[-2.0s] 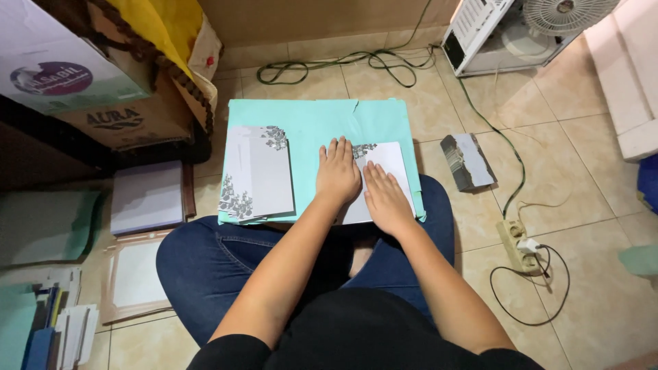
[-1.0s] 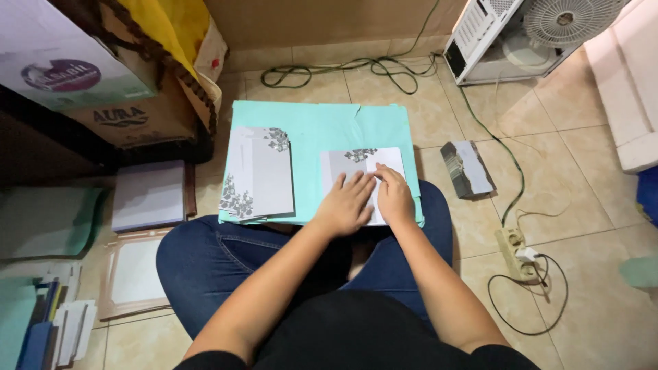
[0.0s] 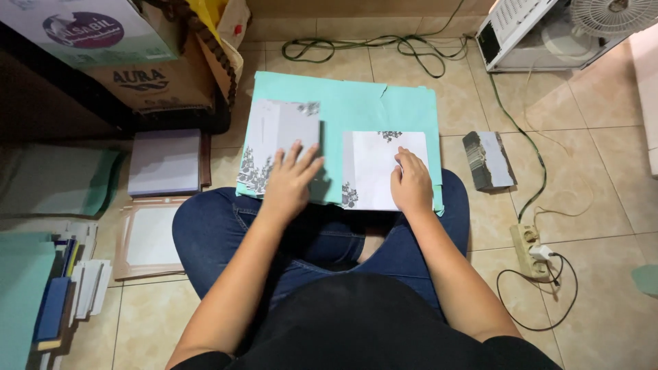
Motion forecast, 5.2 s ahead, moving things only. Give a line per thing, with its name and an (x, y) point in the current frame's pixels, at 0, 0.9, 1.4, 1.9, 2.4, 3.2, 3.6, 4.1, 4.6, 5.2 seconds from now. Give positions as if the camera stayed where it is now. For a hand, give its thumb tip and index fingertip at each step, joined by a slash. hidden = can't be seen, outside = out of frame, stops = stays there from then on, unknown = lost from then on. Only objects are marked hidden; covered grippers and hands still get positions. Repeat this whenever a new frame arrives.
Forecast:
white and grey floral card: (385, 171) (389, 163) (386, 169) (384, 167) (371, 165) stops
left hand: (301, 179)/(324, 157) (392, 170)/(393, 144) (397, 161)/(392, 150) (393, 156)/(392, 149) (368, 151)/(355, 117) (380, 156)/(384, 131) (379, 155)/(383, 132) (378, 155)/(380, 132) (376, 154)/(378, 132) (379, 152)/(384, 132)
right hand: (398, 167)/(395, 159) (404, 182)/(430, 162) (406, 190)/(404, 165) (394, 192)/(406, 162) (390, 194)/(389, 169) (393, 192)/(388, 167) (391, 164)/(386, 140) (394, 190)/(388, 165) (391, 182)/(386, 158) (389, 171)/(386, 149)

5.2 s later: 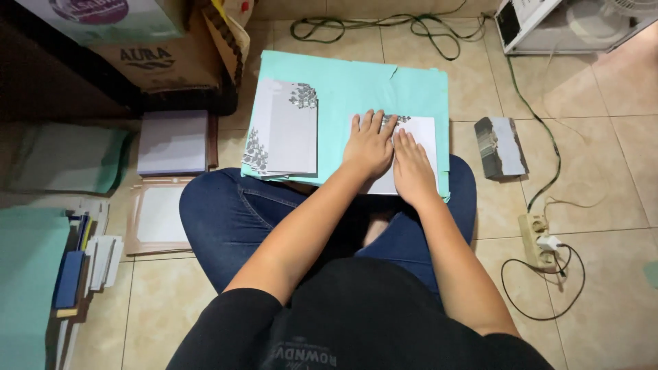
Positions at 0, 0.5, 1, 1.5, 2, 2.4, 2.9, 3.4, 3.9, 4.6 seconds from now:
white and grey floral card: (376, 154) (376, 155) (376, 155) (377, 156) (375, 156) (374, 156) (377, 156) (377, 156) (370, 166) (292, 129)
left hand: (389, 139)/(394, 118) (389, 138)/(395, 118) (390, 139)/(395, 119) (387, 137)/(385, 115) (387, 138)/(385, 116) (386, 137)/(385, 116) (387, 138)/(386, 116) (388, 138)/(386, 117) (386, 216)/(398, 168) (318, 166)/(315, 152)
right hand: (398, 158)/(396, 135) (399, 146)/(398, 121) (400, 160)/(400, 137) (401, 170)/(396, 145) (398, 157)/(393, 136) (400, 145)/(397, 122) (402, 166)/(401, 143) (404, 150)/(402, 127) (417, 156)/(409, 141) (411, 156)/(409, 142)

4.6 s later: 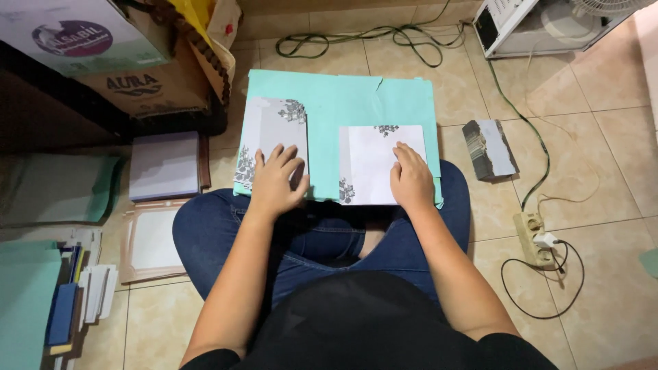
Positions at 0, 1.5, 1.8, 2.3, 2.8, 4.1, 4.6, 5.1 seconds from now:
white and grey floral card: (382, 164) (383, 161) (377, 163) (371, 163) (362, 165) stops
left hand: (306, 178)/(303, 164) (388, 157)/(387, 151) (385, 153)/(388, 154) (361, 157)/(352, 120) (378, 153)/(384, 130) (374, 149)/(374, 126) stops
right hand: (398, 163)/(396, 150) (401, 166)/(404, 158) (386, 173)/(388, 163) (389, 177)/(390, 153) (394, 183)/(384, 159) (390, 177)/(384, 154) (390, 165)/(386, 143) (385, 152)/(381, 129)

